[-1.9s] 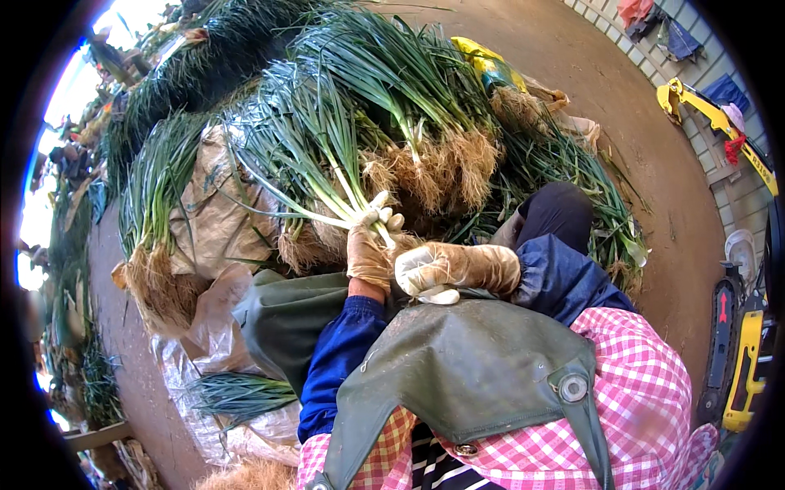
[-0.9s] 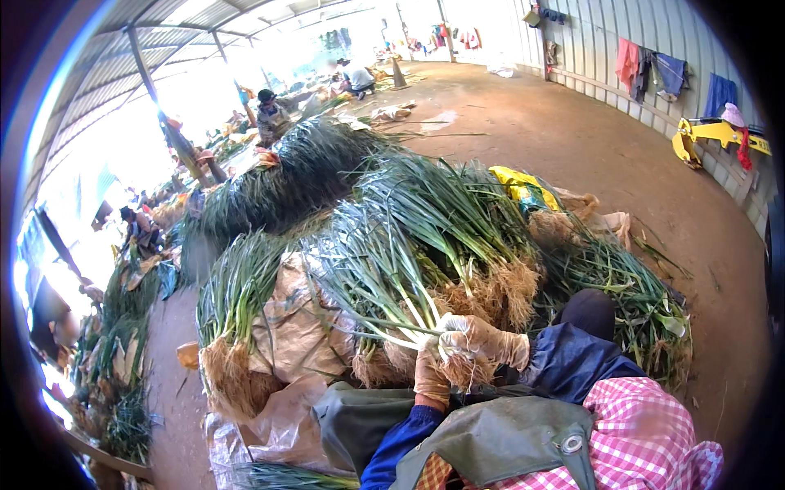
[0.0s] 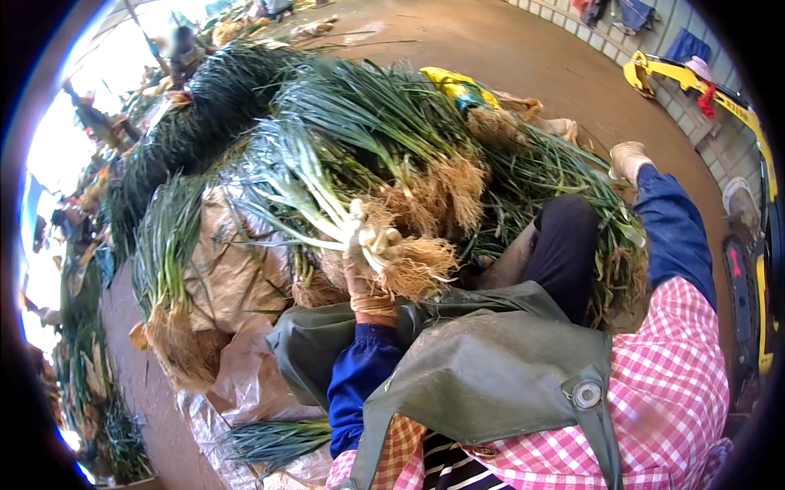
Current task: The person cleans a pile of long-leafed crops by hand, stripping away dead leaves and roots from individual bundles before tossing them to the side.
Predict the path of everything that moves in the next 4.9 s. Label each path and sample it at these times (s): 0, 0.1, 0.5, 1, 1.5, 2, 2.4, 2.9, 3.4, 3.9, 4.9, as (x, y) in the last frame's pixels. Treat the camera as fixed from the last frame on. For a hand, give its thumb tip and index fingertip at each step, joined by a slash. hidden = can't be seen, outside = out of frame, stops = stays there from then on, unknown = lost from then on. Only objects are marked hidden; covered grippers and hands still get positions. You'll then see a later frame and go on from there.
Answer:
bunch of green onions: (316, 202) (320, 207) (321, 211) (331, 219) (326, 221) (326, 221) stops
left hand: (356, 232)/(364, 229) (357, 234)/(364, 228) (383, 239)/(382, 225) (378, 238)/(389, 228) (374, 243)/(383, 236) (382, 242)/(388, 240) (390, 245)/(391, 246) (387, 240)/(393, 234) (388, 248)/(399, 237) (381, 247)/(385, 239) (383, 245)/(388, 240)
right hand: (597, 162)/(602, 159) (569, 158)/(575, 156) (386, 181)/(395, 175) (369, 207)/(370, 214) (389, 244)/(393, 248) (371, 222)/(392, 230) (380, 230)/(389, 226) (416, 248)/(423, 259) (350, 192)/(356, 196) (365, 214)/(368, 206) (370, 223)/(381, 226)

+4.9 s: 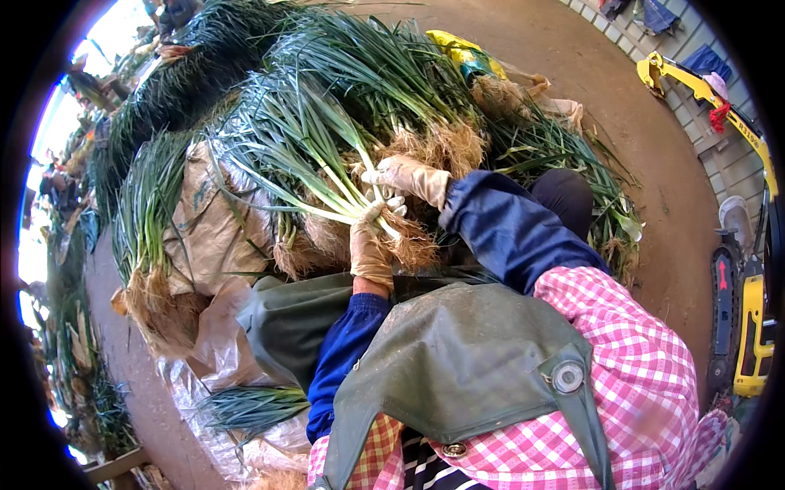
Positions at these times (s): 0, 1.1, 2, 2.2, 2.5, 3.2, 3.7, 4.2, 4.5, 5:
bunch of green onions: (326, 176) (326, 176) (326, 168) (327, 161) (320, 167) (327, 173) (325, 171) (328, 169) (327, 174) (326, 179)
green onion stalk with roots: hidden (387, 100) (400, 88) (403, 85) (384, 85) (363, 119) (359, 124) (365, 120) (360, 131) (444, 38)
left hand: (379, 203)/(385, 198) (362, 199)/(372, 197) (381, 205)/(387, 195) (375, 201)/(382, 192) (381, 198)/(384, 185) (379, 201)/(387, 194) (371, 203)/(387, 194) (377, 204)/(387, 191) (383, 206)/(390, 197) (390, 204)/(396, 196)
right hand: (367, 179)/(378, 183) (377, 197)/(390, 207) (413, 134)/(424, 124) (425, 118)/(432, 113) (409, 112)/(412, 114) (383, 174)/(385, 178) (373, 164)/(363, 174) (370, 163)/(366, 162) (367, 176)/(363, 161) (504, 88)/(489, 89)

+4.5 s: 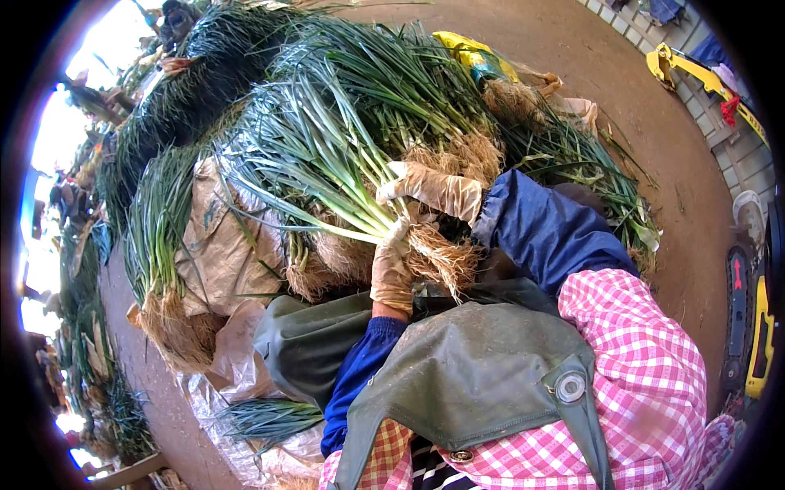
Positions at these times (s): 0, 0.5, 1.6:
green onion stalk with roots: (370, 153) (459, 54) hidden
small handful of green onions: hidden (409, 104) (389, 93)
right hand: (380, 197)/(376, 179) (525, 105)/(508, 104) (408, 123)/(403, 130)

